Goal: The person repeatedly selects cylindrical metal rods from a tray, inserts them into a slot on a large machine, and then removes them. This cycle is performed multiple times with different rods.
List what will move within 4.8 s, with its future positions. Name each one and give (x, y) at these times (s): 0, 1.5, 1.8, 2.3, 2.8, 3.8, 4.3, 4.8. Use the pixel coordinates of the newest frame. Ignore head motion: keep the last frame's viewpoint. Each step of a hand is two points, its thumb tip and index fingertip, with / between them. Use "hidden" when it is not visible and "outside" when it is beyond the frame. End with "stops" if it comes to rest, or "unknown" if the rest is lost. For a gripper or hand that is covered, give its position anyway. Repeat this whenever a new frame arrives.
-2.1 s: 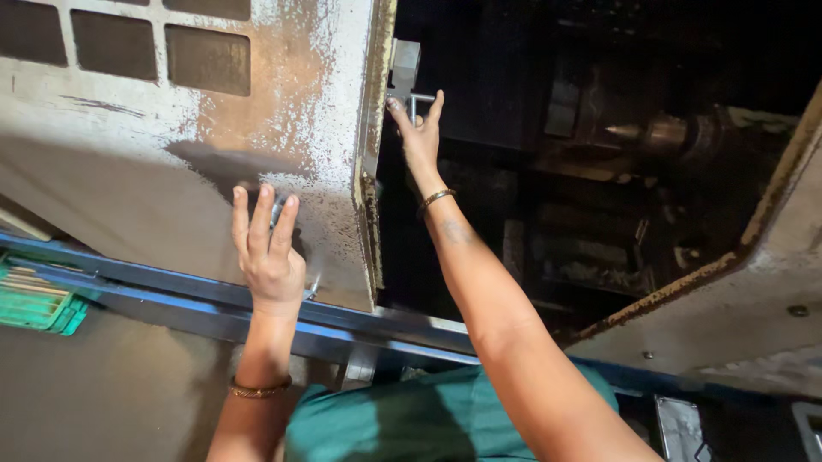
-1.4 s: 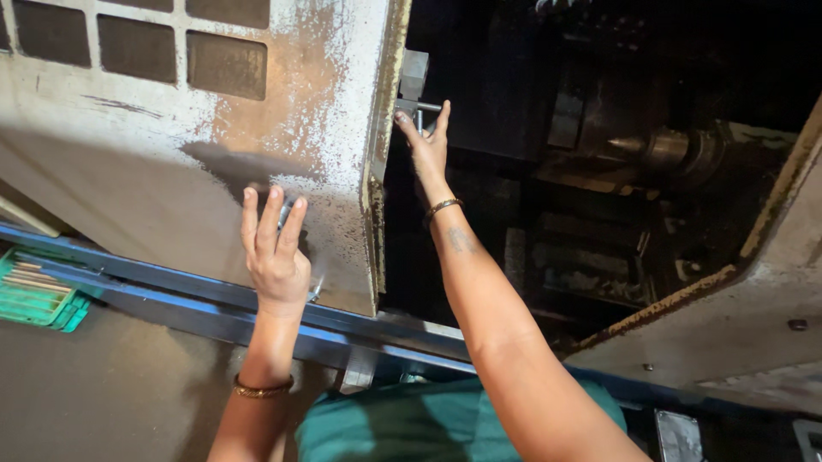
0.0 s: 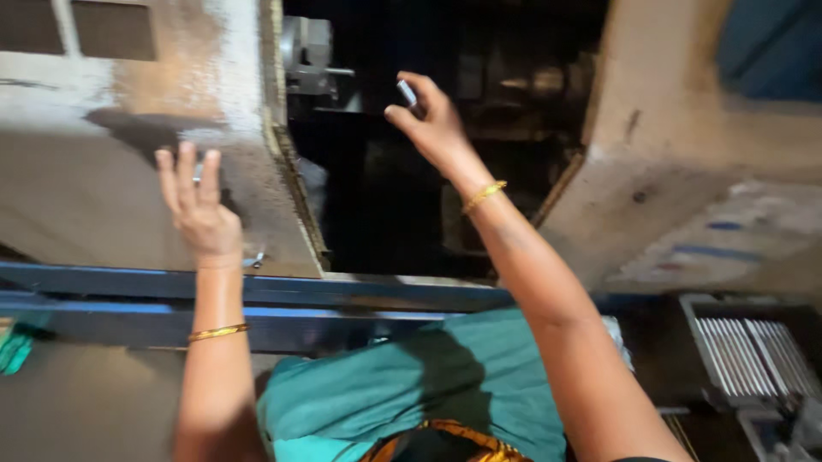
sliding machine door with windows: (116, 135) (333, 161) (349, 157) (402, 190) stops
shiny machined metal rod: (408, 94) hidden (793, 115) (534, 266) (534, 317) (548, 323) (635, 340) (645, 358)
small metal gauge tool: hidden hidden hidden (648, 328) (648, 328) (648, 328) (646, 339) (645, 346)
left hand: (199, 192)/(216, 150) (456, 215)/(490, 189) (481, 216)/(514, 180) (484, 271)/(507, 248) (537, 327)/(534, 294) (549, 315)/(544, 313) (632, 347)/(643, 320) (620, 361)/(638, 355)
right hand: (389, 110)/(400, 75) outside (815, 124)/(807, 104) (564, 291)/(540, 254) (517, 317)/(511, 298) (532, 329)/(526, 313) (625, 351)/(626, 333) (642, 363)/(647, 360)

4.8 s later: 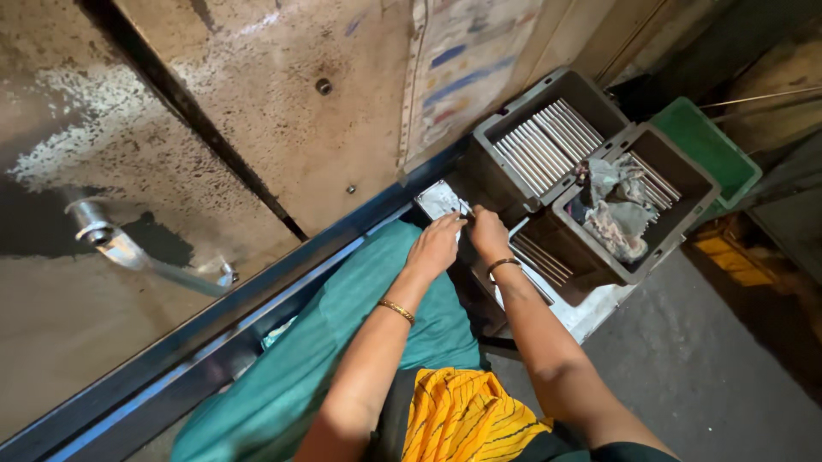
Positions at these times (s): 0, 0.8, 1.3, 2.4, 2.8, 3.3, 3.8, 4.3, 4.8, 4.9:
shiny machined metal rod: (470, 216) (474, 212) (450, 227) stops
small metal gauge tool: (461, 216) (447, 216) (440, 219) (439, 223) (435, 223) (433, 218) (437, 217) stops
left hand: (451, 237)/(462, 222) (438, 201)/(446, 209) (434, 196)/(442, 216) (436, 198)/(444, 215) (428, 195)/(437, 210) (430, 195)/(438, 212) stops
right hand: (470, 221)/(473, 216) (467, 219)/(462, 226) (449, 228)/(446, 232) (446, 228)/(445, 240) (450, 225)/(445, 231) stops

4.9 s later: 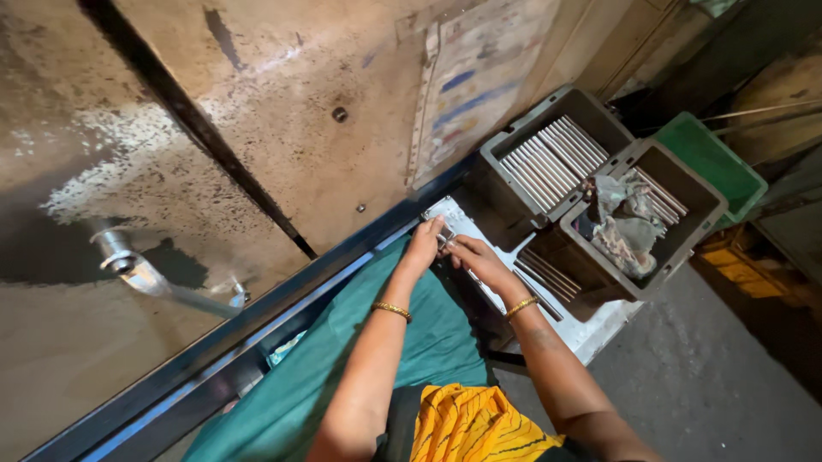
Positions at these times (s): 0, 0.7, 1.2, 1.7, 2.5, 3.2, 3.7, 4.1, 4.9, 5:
shiny machined metal rod: (453, 248) (461, 250) (474, 236) (492, 242) (513, 237) (547, 161) (563, 133) (562, 147) hidden hidden
small metal gauge tool: (444, 239) (455, 239) (460, 236) (473, 237) (482, 240) hidden hidden hidden (496, 222) (496, 222)
dirty grey rag: (625, 225) (625, 225) (625, 225) (625, 225) (625, 225) (625, 225) (625, 225) (625, 225) (614, 216) (606, 215)
left hand: (439, 218)/(447, 234) (452, 220)/(454, 235) (453, 219)/(454, 226) (460, 240)/(463, 235) (461, 245)/(468, 241) (503, 236)/(514, 207) (533, 242)/(528, 191) stops
right hand: (448, 247)/(445, 256) (450, 256)/(450, 257) (458, 241)/(464, 247) (488, 253)/(482, 243) (512, 250)/(508, 238) (541, 177)/(543, 158) (562, 142)/(556, 127) (559, 155)/(552, 147) (581, 211)/(611, 206) (581, 211)/(604, 215)

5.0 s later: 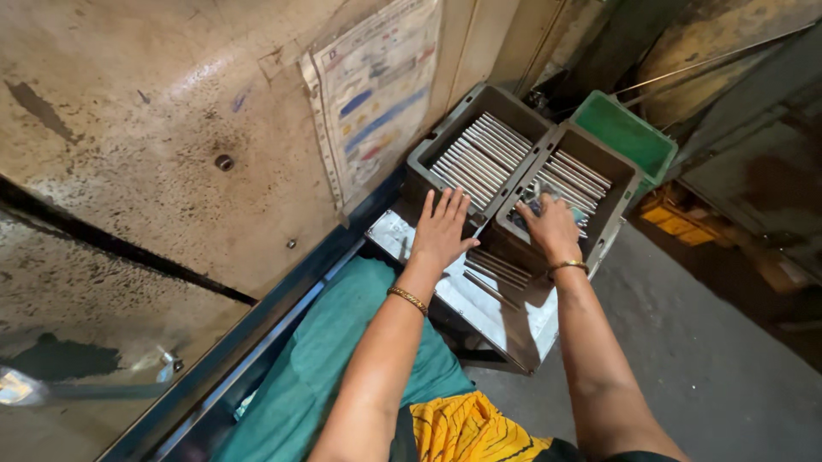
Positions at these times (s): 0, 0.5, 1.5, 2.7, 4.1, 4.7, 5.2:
dull metal rod blank: (489, 290) (489, 290) (489, 290) (489, 290) (470, 261) (394, 248) (311, 272)
dirty grey rag: (542, 203) (528, 208) (455, 216) (514, 198) (539, 217) stops
left hand: (477, 240)/(465, 194) (499, 240)/(488, 195) (472, 200)/(473, 213) (506, 235)/(501, 217) (465, 279)/(453, 242) (396, 297)/(391, 271) (340, 316)/(341, 295)
right hand: (516, 204)/(539, 203) (524, 213)/(534, 210) (471, 229)/(468, 179) (522, 181)/(526, 187) (471, 254)/(467, 234) (413, 223)/(414, 191) (339, 263)/(327, 247)

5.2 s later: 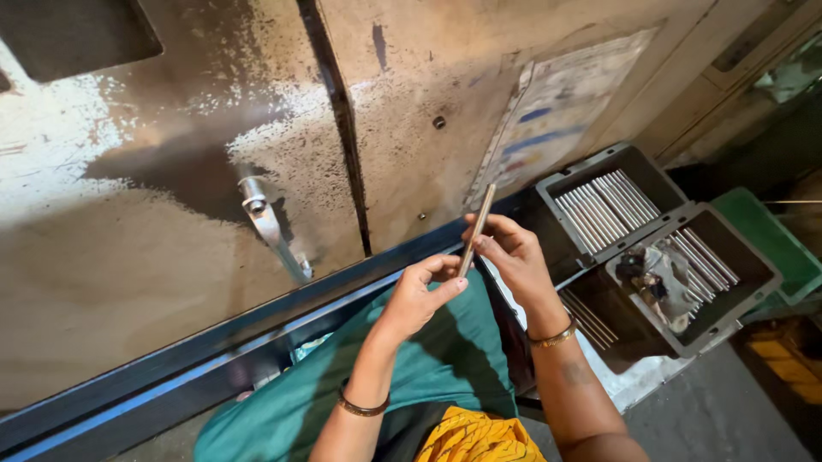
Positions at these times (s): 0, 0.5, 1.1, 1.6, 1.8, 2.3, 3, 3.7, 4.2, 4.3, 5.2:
sliding machine door with windows: (154, 205) (154, 205) (86, 194) (89, 194) (92, 199) (97, 198) (87, 198) (79, 197) stops
dull metal rod blank: (477, 231) (434, 256) (309, 189) (270, 137) (269, 134) (268, 133) (274, 137) stops
left hand: (465, 284)/(468, 268) (402, 304)/(401, 286) (272, 188)/(255, 130) (266, 193)/(265, 138) (266, 201)/(272, 143) (271, 206)/(282, 147) (268, 199)/(281, 147) (346, 213)/(279, 154) stops
right hand: (478, 241)/(471, 225) (421, 278)/(402, 270) (315, 179)/(320, 105) (285, 124)/(290, 76) (288, 124)/(291, 79) (290, 123)/(291, 83) (289, 107)/(284, 84) (286, 98)/(274, 84) stops

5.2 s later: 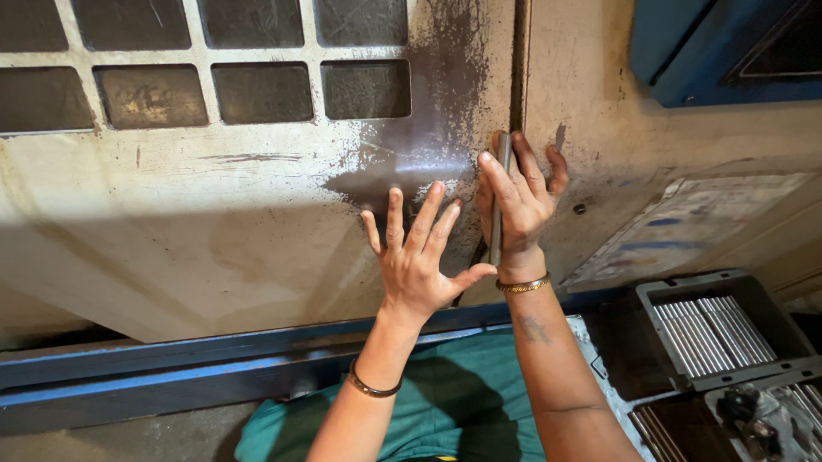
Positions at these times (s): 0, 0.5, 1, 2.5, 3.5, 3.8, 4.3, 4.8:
sliding machine door with windows: (252, 191) (254, 191) (253, 191) (257, 191) (303, 213) (303, 219) (299, 211) (297, 207)
dull metal rod blank: (500, 200) (501, 201) (501, 200) (501, 201) (514, 201) stops
left hand: (496, 268)/(456, 203) (494, 264)/(458, 203) (499, 270)/(457, 204) (497, 265)/(458, 204) (439, 227)/(458, 208) stops
right hand: (485, 167)/(484, 155) (485, 166)/(483, 154) (487, 167)/(484, 155) (488, 168)/(486, 157) (496, 174)/(497, 158) stops

